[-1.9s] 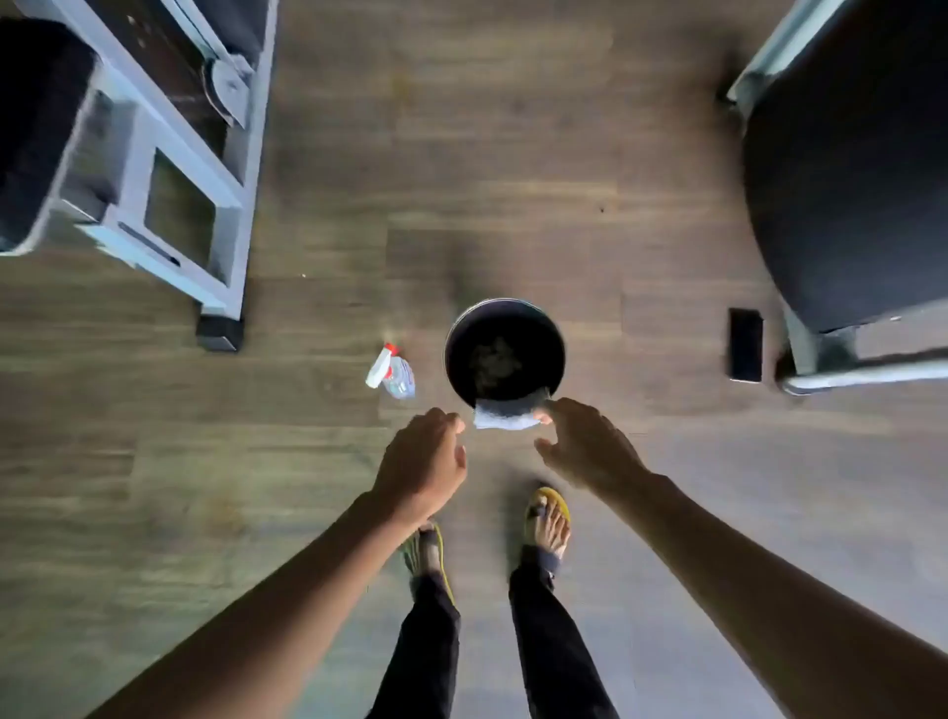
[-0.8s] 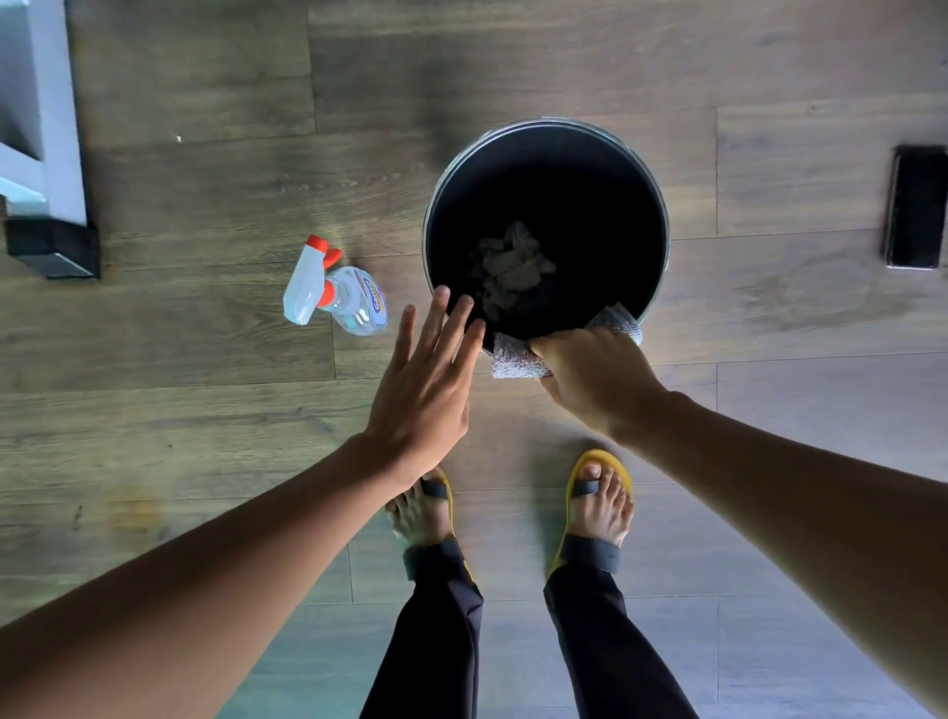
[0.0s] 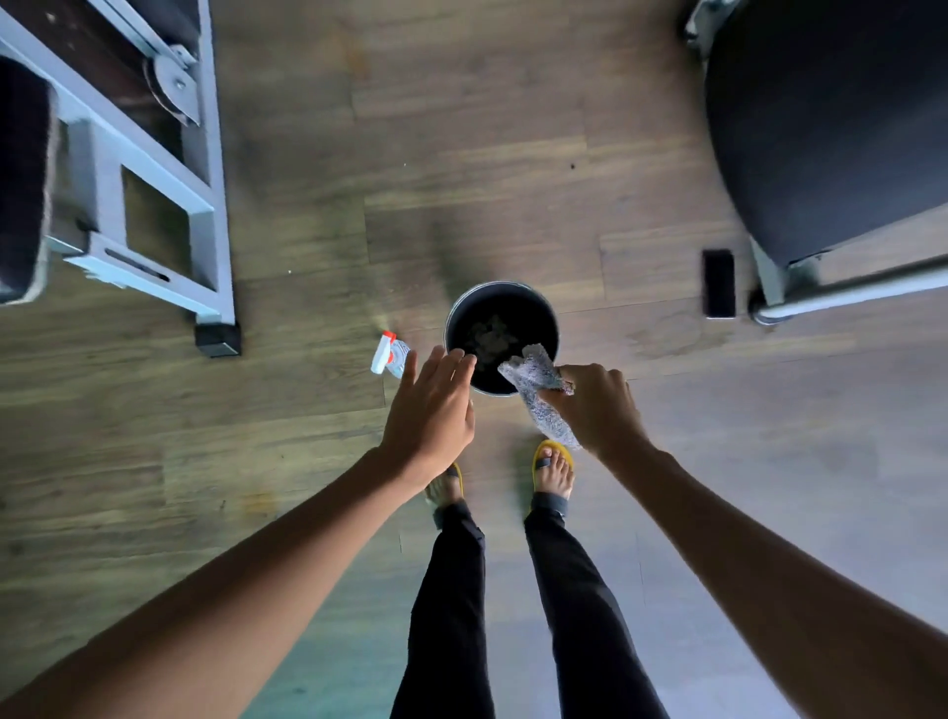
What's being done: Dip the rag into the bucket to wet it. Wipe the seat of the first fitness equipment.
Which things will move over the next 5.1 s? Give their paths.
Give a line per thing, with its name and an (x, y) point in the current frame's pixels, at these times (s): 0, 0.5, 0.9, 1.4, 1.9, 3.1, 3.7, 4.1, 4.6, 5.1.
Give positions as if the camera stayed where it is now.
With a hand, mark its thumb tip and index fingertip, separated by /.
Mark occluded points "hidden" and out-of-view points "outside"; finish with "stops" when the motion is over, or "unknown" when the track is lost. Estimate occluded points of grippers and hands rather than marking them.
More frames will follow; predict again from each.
grey speckled rag: (539, 394) outside outside hidden hidden outside outside outside outside outside
left hand: (455, 409)/(462, 364) (668, 610)/(678, 564) outside unknown
right hand: (544, 392)/(549, 381) outside outside unknown

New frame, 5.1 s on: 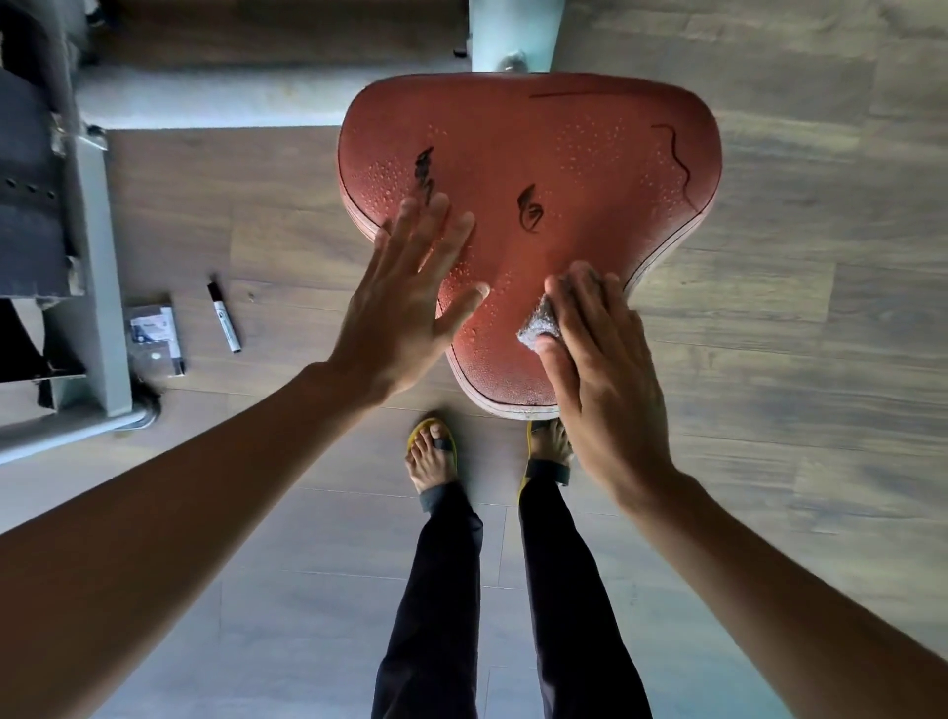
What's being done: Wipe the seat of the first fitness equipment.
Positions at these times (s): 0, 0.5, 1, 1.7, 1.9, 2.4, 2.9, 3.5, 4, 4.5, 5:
grey speckled rag: (541, 325) (526, 363) (540, 304) (559, 279) (610, 249) (620, 234) (663, 168) (646, 176) (616, 148) (660, 167) (596, 160)
left hand: (481, 284)/(460, 213) (477, 320)/(463, 252) (477, 318)/(463, 250) (522, 267)/(507, 208) (523, 271)/(508, 209) (564, 225)/(543, 167) (564, 226)/(544, 167) (563, 227)/(543, 168) (560, 228)/(543, 171) (518, 229)/(482, 169) (515, 233)/(483, 170)
right hand: (549, 333)/(561, 277) (532, 375)/(538, 320) (551, 305)/(554, 251) (567, 284)/(572, 234) (618, 256)/(629, 210) (622, 245)/(636, 194) (667, 175)/(690, 139) (652, 188)/(680, 136) (624, 152)/(631, 105) (575, 214)/(560, 162) (595, 177)/(624, 116)

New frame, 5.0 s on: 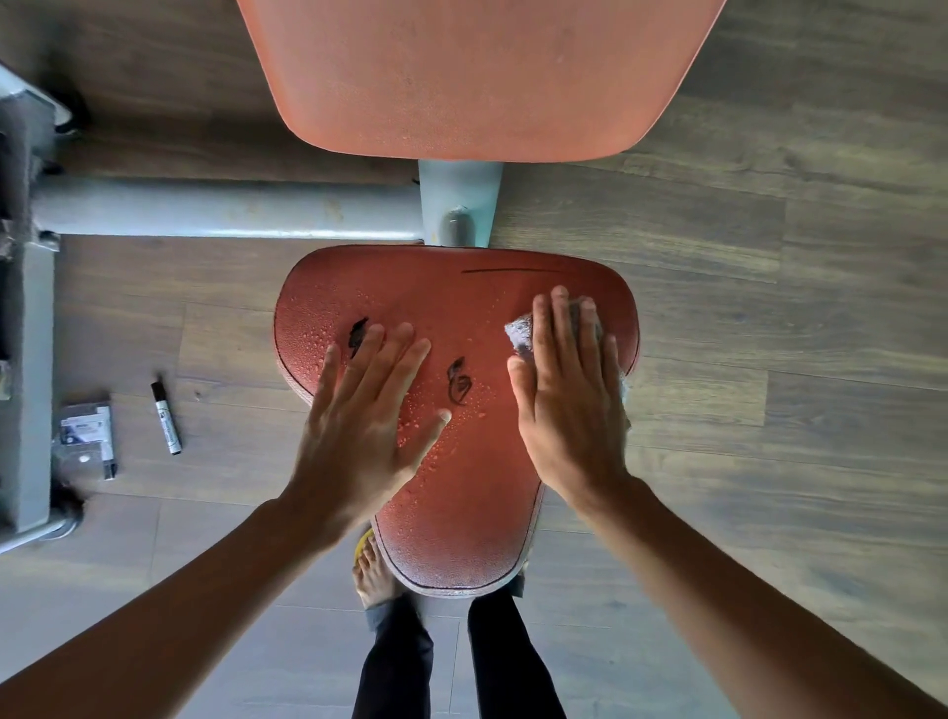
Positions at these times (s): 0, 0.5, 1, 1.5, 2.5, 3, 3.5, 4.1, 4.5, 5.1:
grey speckled rag: (523, 335) (520, 308) (513, 348) (546, 267) (498, 309) (528, 255) (495, 317) (490, 330) (472, 351) (488, 343)
left hand: (443, 408)/(416, 341) (446, 410)/(416, 342) (453, 398)/(426, 328) (452, 396)/(426, 328) (450, 396)/(425, 328) (448, 395)/(423, 328) (450, 397)/(424, 330) (396, 405)/(385, 344) (396, 407)/(385, 345) (374, 395)/(371, 345)
right hand: (522, 353)/(548, 297) (530, 328)/(540, 280) (521, 376)/(528, 326) (555, 277)/(568, 238) (514, 328)/(504, 283) (538, 263)/(542, 231) (511, 342)/(510, 292) (490, 350)/(504, 302) (479, 375)/(486, 324) (496, 358)/(506, 308)

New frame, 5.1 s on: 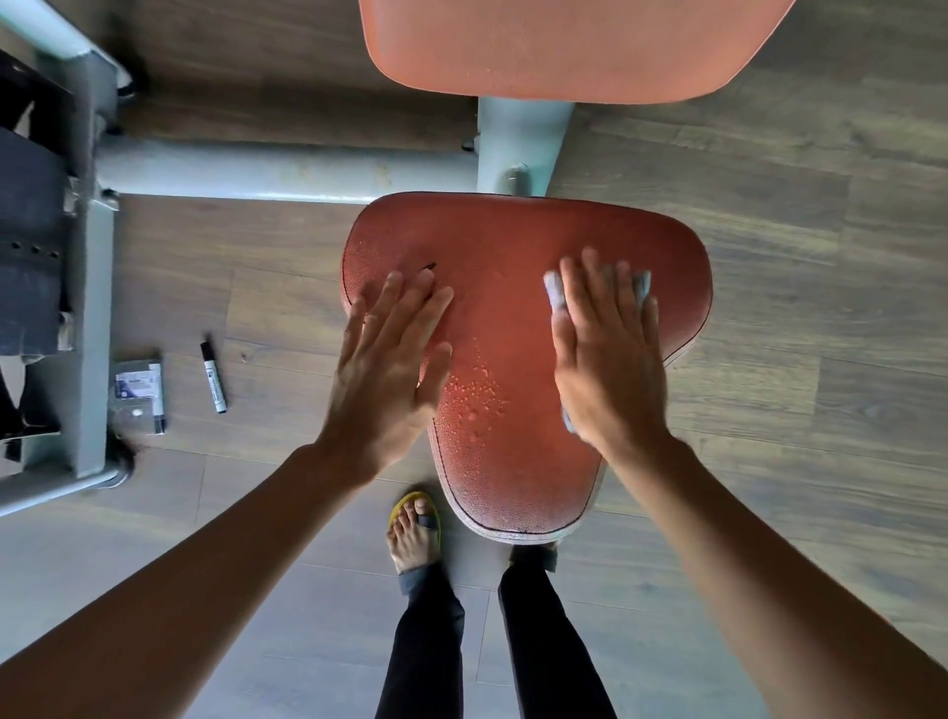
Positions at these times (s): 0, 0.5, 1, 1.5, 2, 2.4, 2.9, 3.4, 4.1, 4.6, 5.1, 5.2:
grey speckled rag: (557, 292) (478, 330) (497, 408) (507, 321) (496, 340) (495, 388) (503, 391) (468, 342) (501, 331) (454, 233) (414, 238) (453, 300)
left hand: (442, 338)/(438, 290) (412, 325)/(411, 276) (413, 325)/(410, 277) (415, 323)/(411, 275) (543, 359)/(491, 307) (510, 418)/(452, 372) (528, 418)/(482, 366) (491, 360)/(432, 320) (511, 358)/(478, 298) (453, 252)/(424, 200) (418, 259)/(371, 219) (469, 326)/(422, 279)
right hand: (566, 305)/(575, 258) (489, 350)/(492, 296) (519, 420)/(502, 367) (519, 337)/(518, 285) (559, 280)/(559, 235) (540, 285)/(551, 231) (542, 285)/(552, 232) (542, 283)/(552, 231) (554, 279)/(554, 231) stops

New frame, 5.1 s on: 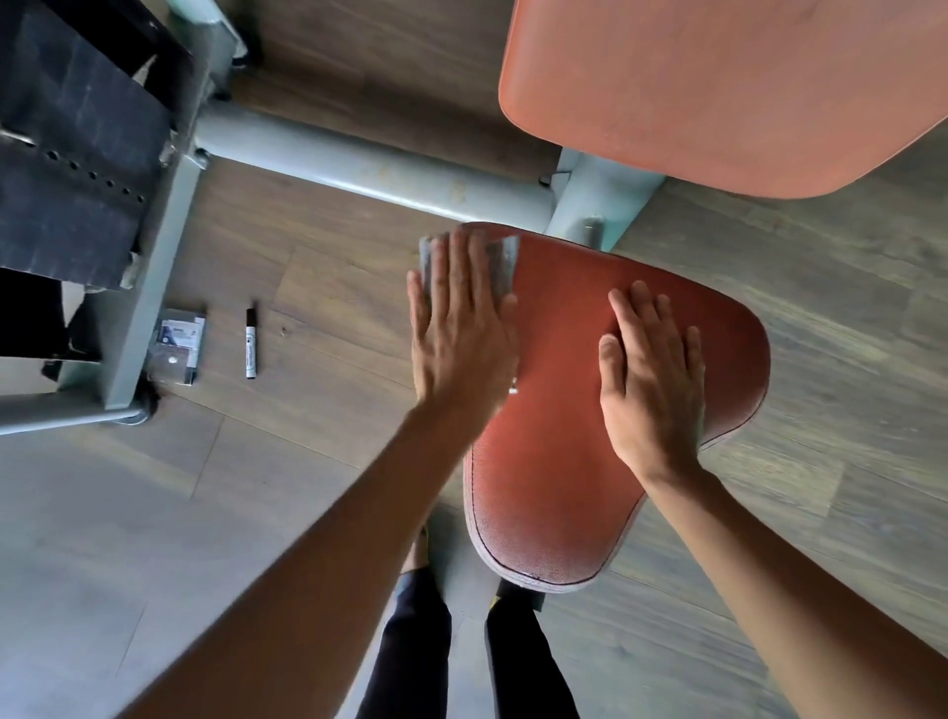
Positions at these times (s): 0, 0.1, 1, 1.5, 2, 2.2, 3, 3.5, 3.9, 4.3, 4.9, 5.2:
grey speckled rag: (495, 270) (519, 338) (536, 326) (544, 270) (511, 341) (510, 351) (413, 338) (433, 304) (445, 297) (427, 291) (445, 288) (435, 297)
left hand: (495, 292)/(458, 243) (529, 366)/(494, 311) (523, 348)/(529, 298) (538, 283)/(543, 226) (503, 279)/(508, 256) (501, 271)/(507, 241) (395, 329)/(405, 289) (405, 284)/(435, 258) (414, 246)/(448, 239) (405, 276)/(427, 244) (414, 243)/(455, 240) (409, 270)/(443, 250)
right hand: (615, 337)/(625, 292) (615, 337)/(626, 292) (583, 330)/(612, 292) (568, 339)/(598, 301) (518, 316)/(508, 287) (553, 314)/(560, 269) (461, 280)/(480, 248) (432, 293)/(493, 256) (463, 270)/(489, 232) (458, 269)/(489, 231) (445, 272)/(477, 234) (412, 348)/(426, 296)

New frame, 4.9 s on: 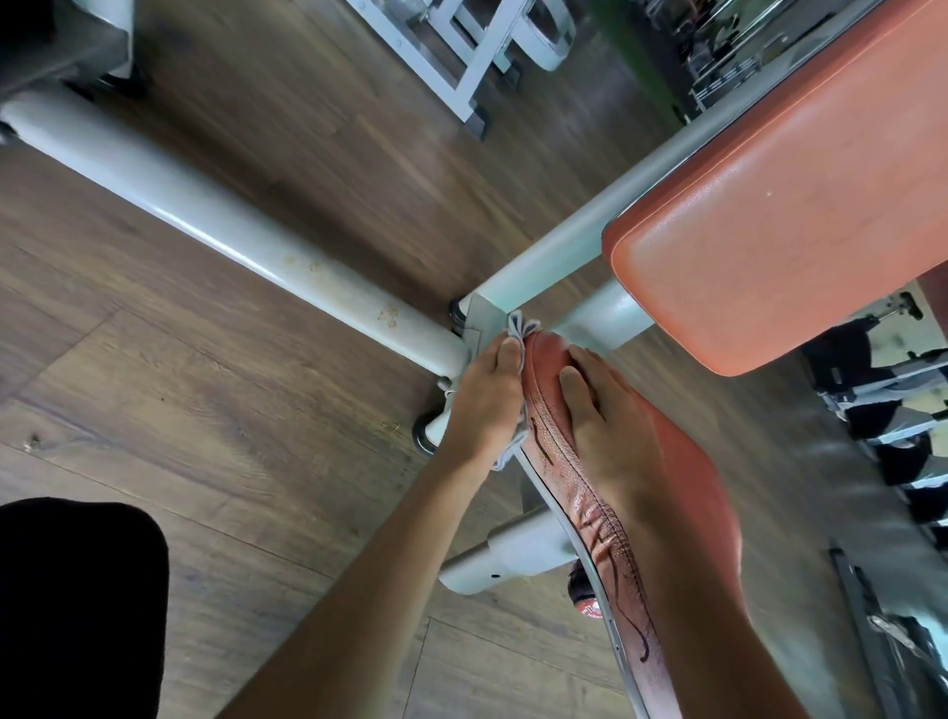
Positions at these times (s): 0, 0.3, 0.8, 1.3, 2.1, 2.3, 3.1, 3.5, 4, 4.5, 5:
grey speckled rag: (518, 388) (517, 395) (515, 395) (518, 367) (541, 431) (523, 396) (580, 503) (596, 581) (587, 563) (619, 611) (634, 579)
left hand: (509, 332)/(536, 341) (509, 358)/(531, 347) (516, 413)/(497, 367) (520, 399)/(494, 353) (554, 463)/(522, 402) (534, 433)/(497, 380) (594, 546)/(561, 473) (589, 583)/(573, 508) (621, 582)/(572, 510) (607, 585)/(604, 527) (634, 620)/(591, 545)
right hand: (568, 366)/(566, 341) (575, 440)/(568, 384) (576, 498)/(583, 421) (595, 533)/(603, 450) (599, 530)/(606, 453) (614, 541)/(612, 472) (670, 568)/(650, 518) (673, 572)/(649, 514) (673, 570)/(652, 514) (671, 568)/(655, 515) (687, 582)/(665, 530)

